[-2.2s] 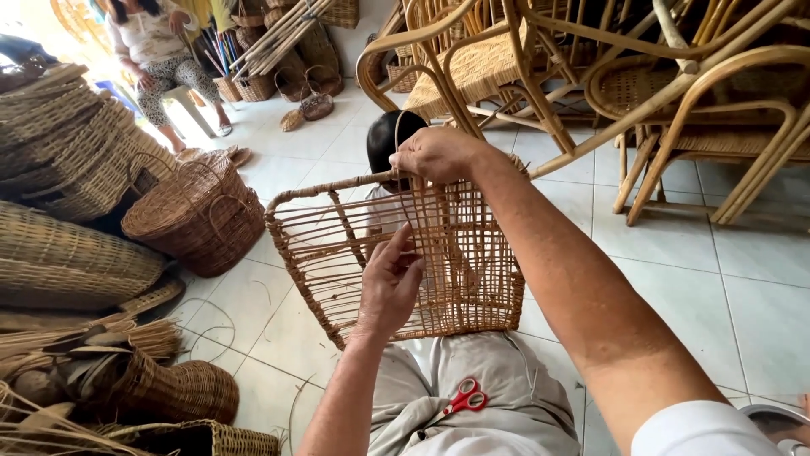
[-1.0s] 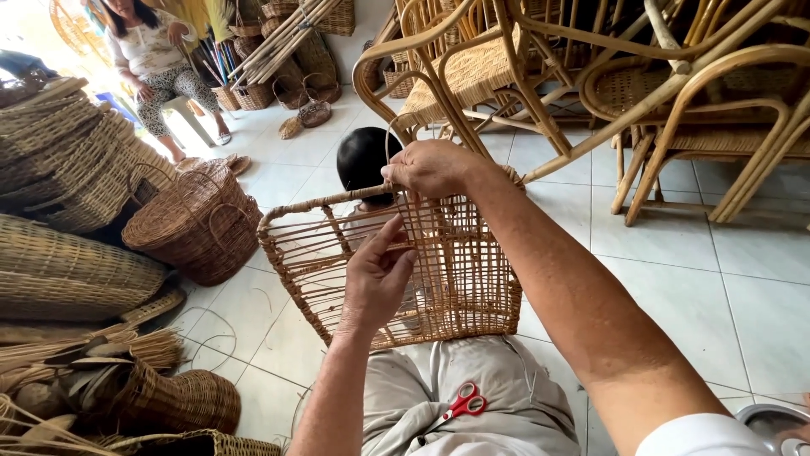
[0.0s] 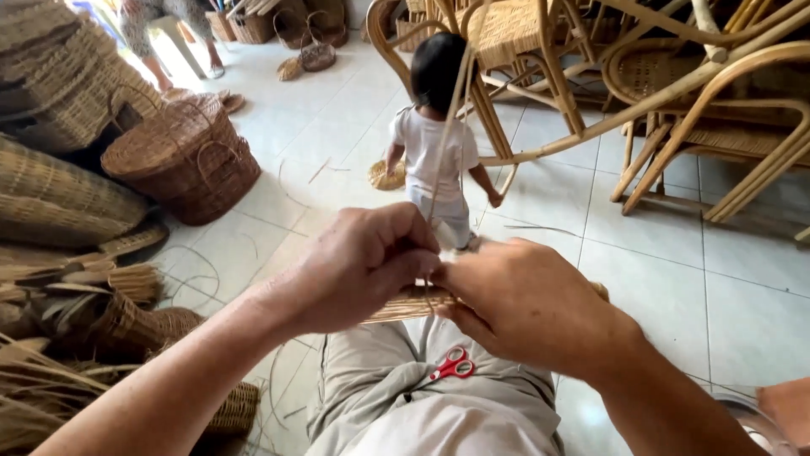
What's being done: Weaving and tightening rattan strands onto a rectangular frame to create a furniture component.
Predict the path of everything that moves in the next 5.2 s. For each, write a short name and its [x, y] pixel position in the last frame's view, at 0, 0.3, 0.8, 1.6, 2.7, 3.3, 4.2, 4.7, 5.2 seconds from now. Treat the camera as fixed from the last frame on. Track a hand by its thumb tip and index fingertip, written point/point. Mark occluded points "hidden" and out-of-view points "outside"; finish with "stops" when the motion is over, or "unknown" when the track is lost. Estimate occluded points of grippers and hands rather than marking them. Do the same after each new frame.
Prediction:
rectangular woven rattan frame: [418, 304] [427, 319] [419, 314] [405, 271] [422, 326] [406, 316] [418, 332] [394, 338] [416, 355]
long thin rattan strand: [439, 171] [441, 195] [431, 186] [398, 131] [410, 231] [411, 185] [437, 218] [423, 221] [446, 413]
left hand: [428, 261]/[427, 261] [437, 300]/[422, 304] [435, 281]/[426, 284] [422, 202]/[414, 203] [438, 354]/[428, 355] [421, 269]/[418, 269] [407, 350]/[414, 323] [410, 327]/[443, 322] [431, 401]/[432, 395]
right hand: [444, 304]/[456, 296] [444, 327]/[461, 323] [442, 318]/[457, 309] [426, 250]/[442, 226] [489, 397]/[461, 355] [438, 325]/[434, 289] [457, 352]/[431, 334] [452, 352]/[434, 347] [468, 452]/[479, 443]

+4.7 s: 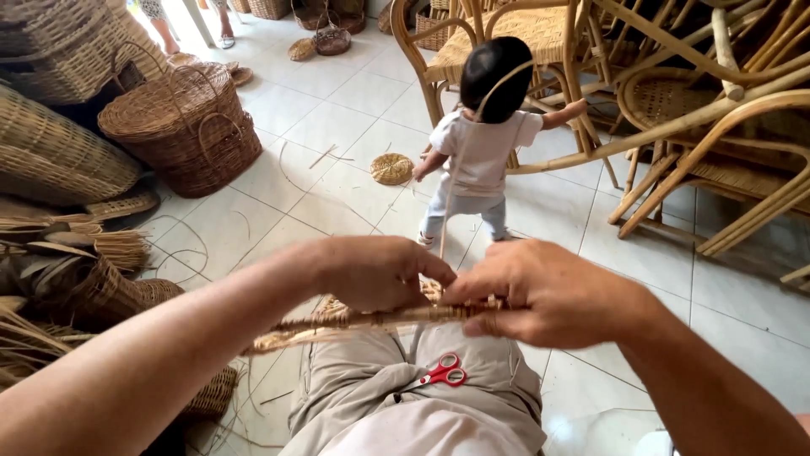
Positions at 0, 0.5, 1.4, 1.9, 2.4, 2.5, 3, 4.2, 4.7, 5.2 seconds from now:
rectangular woven rattan frame: [411, 314] [427, 335] [415, 325] [415, 310] [414, 316] [406, 314] [399, 334] [401, 302] stops
long thin rattan strand: [449, 203] [450, 395] [420, 318] [414, 273] [521, 299] [524, 298] [251, 293] [429, 200] [431, 194] [433, 194]
left hand: [424, 306]/[456, 306] [436, 381]/[438, 375] [408, 288]/[401, 282] [314, 148]/[307, 163] [422, 339]/[427, 339] [423, 352]/[427, 345] [125, 292]/[130, 283] [408, 236]/[410, 234] [414, 239]/[420, 235] [425, 266]/[426, 267]
right hand: [469, 332]/[450, 326] [473, 431]/[484, 423] [456, 416]/[463, 391] [460, 408]/[444, 328] [459, 401]/[439, 313] [460, 403]/[448, 346] [487, 403]/[499, 379] [412, 292]/[406, 263] [416, 294]/[417, 266] [416, 295]/[418, 270]

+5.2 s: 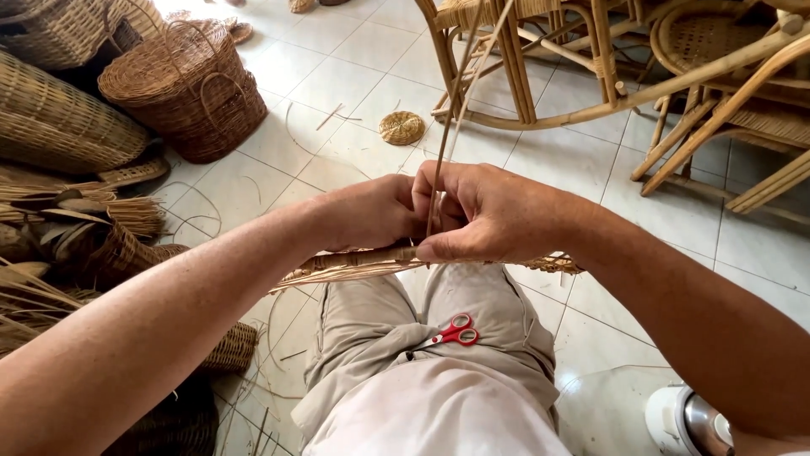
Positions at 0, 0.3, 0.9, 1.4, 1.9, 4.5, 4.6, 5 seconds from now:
rectangular woven rattan frame: [415, 260] [413, 261] [412, 264] [412, 254] [427, 238] [386, 258] [391, 265] [389, 271]
long thin rattan strand: [442, 146] [439, 144] [439, 146] [438, 144] [433, 137] hidden hidden [473, 370]
left hand: [435, 225]/[436, 226] [438, 221]/[435, 213] [425, 244]/[425, 241] [421, 227]/[424, 229] [417, 240]/[431, 190] [387, 271]/[380, 204] [391, 280]/[381, 215] [393, 287]/[385, 218]
right hand: [424, 251]/[427, 226] [425, 255]/[426, 230] [425, 257]/[428, 232] [426, 244]/[428, 216] [423, 220]/[423, 187] unknown

